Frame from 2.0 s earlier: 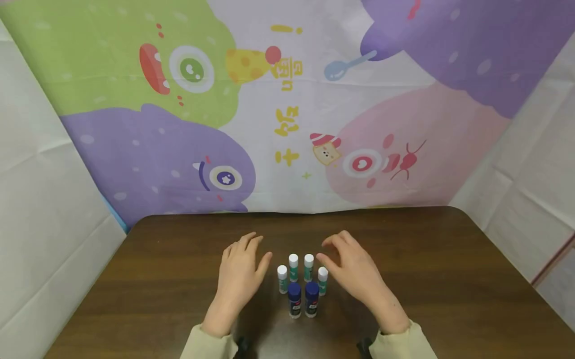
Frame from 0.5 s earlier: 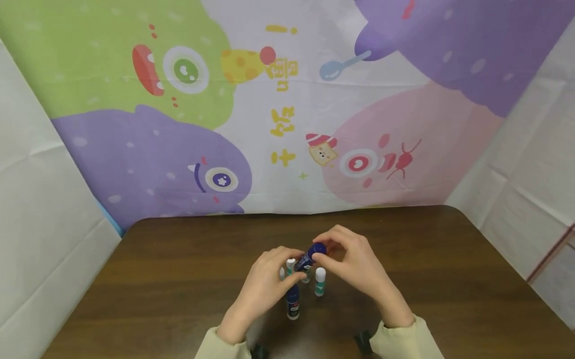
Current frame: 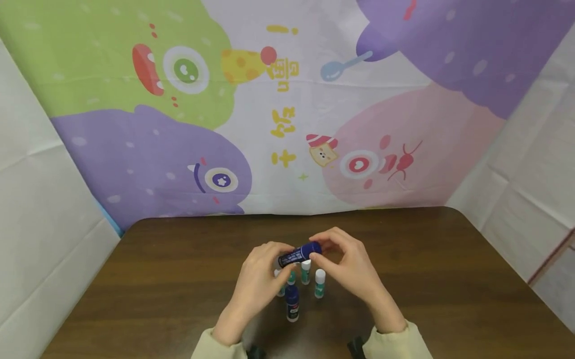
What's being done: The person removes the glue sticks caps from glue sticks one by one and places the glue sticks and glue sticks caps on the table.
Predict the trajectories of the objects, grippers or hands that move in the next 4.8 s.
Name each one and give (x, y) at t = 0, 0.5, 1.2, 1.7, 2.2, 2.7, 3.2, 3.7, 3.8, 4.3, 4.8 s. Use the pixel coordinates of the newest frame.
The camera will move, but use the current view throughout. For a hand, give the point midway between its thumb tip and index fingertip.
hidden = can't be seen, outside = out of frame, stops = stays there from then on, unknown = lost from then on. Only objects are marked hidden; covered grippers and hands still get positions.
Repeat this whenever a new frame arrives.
dark blue glue stick: (291, 257) (287, 251) (286, 256) (287, 256) (286, 254) (286, 249) (278, 243) (264, 241) (259, 242) (254, 247) (256, 254)
dark blue cap: (312, 248) (308, 248) (309, 251) (309, 252) (312, 250) (316, 245) (326, 239) (327, 239) (331, 241) (336, 246) (340, 253)
left hand: (292, 254) (285, 248) (285, 251) (284, 253) (285, 252) (281, 246) (274, 239) (262, 239) (258, 240) (253, 245) (254, 251)
right hand: (306, 245) (306, 245) (306, 248) (305, 249) (308, 247) (312, 243) (322, 235) (322, 234) (324, 235) (330, 240) (333, 247)

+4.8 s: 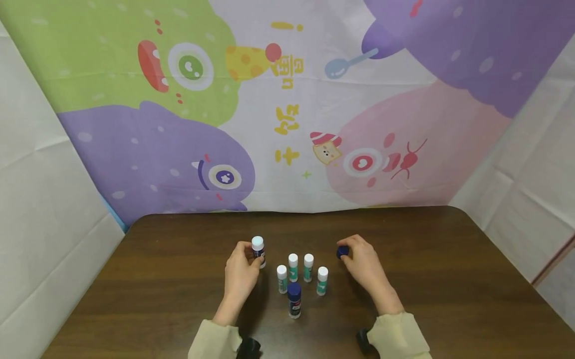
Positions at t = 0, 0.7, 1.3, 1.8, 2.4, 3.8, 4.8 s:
dark blue glue stick: (259, 251) (286, 264) (286, 264) (291, 267) (301, 259) (258, 243) (259, 248)

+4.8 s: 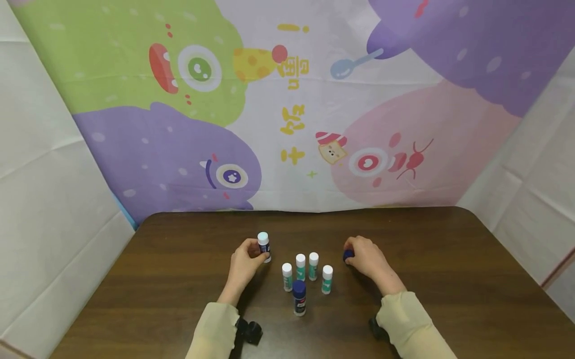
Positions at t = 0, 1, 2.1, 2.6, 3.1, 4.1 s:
dark blue glue stick: (299, 303) (299, 303) (296, 305) (294, 298) (292, 287) (286, 271)
dark blue cap: (299, 287) (299, 287) (302, 286) (304, 281) (309, 275) (311, 270)
left hand: (263, 245) (265, 261) (287, 290) (296, 292) (295, 285) (291, 266)
right hand: (340, 251) (313, 254) (294, 283) (296, 277) (302, 269) (306, 267)

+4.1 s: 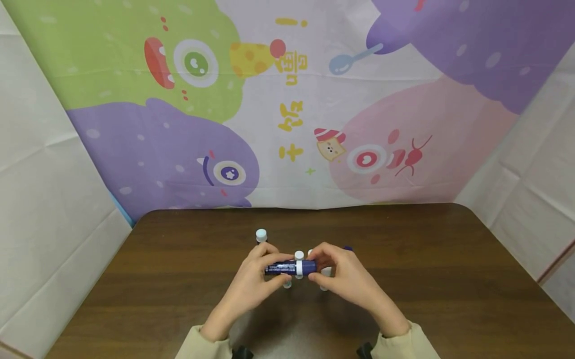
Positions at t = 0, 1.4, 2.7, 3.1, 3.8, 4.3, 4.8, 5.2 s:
dark blue glue stick: (284, 268) (270, 250) (250, 252) (248, 255) stops
dark blue cap: (309, 267) (329, 251) (359, 253) (359, 260) stops
left hand: (289, 263) (271, 247) (248, 245) (248, 248) stops
right hand: (305, 264) (324, 247) (350, 243) (351, 249) (353, 253) stops

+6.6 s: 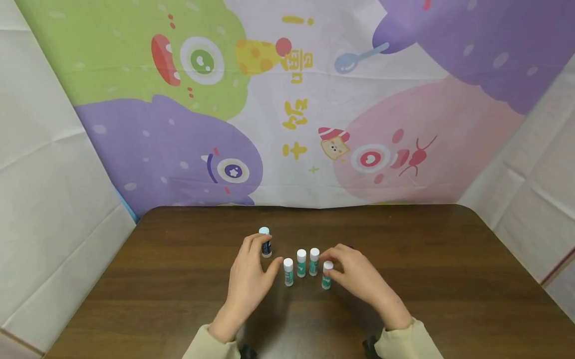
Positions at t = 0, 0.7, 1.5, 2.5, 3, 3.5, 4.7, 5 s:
green glue stick: (326, 280) (325, 279) (307, 276) (297, 270) stops
white cap: (328, 265) (328, 263) (318, 266) (315, 267) stops
left hand: (275, 245) (298, 261) (309, 271) (301, 265) (300, 267) stops

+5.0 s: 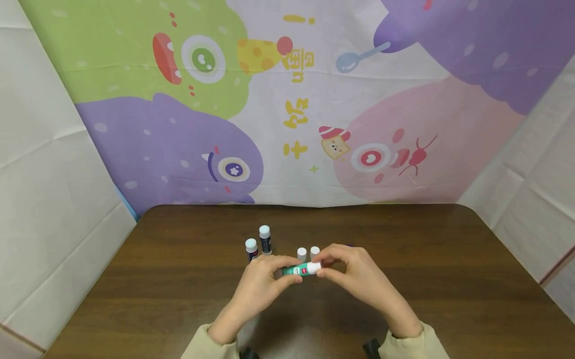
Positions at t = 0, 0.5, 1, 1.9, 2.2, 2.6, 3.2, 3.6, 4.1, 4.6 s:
green glue stick: (296, 270) (296, 270) (296, 270) (296, 271) (297, 270) (290, 263) (273, 252) (264, 245) (242, 248) (234, 249)
white cap: (314, 267) (314, 268) (314, 268) (314, 268) (315, 267) (335, 253) (342, 248) (347, 244) (363, 247) (370, 250)
left hand: (299, 267) (299, 268) (300, 268) (299, 269) (299, 269) (289, 262) (276, 249) (267, 240) (243, 240) (236, 242)
right hand: (311, 265) (310, 265) (311, 265) (311, 264) (312, 263) (330, 251) (337, 247) (341, 240) (355, 241) (363, 244)

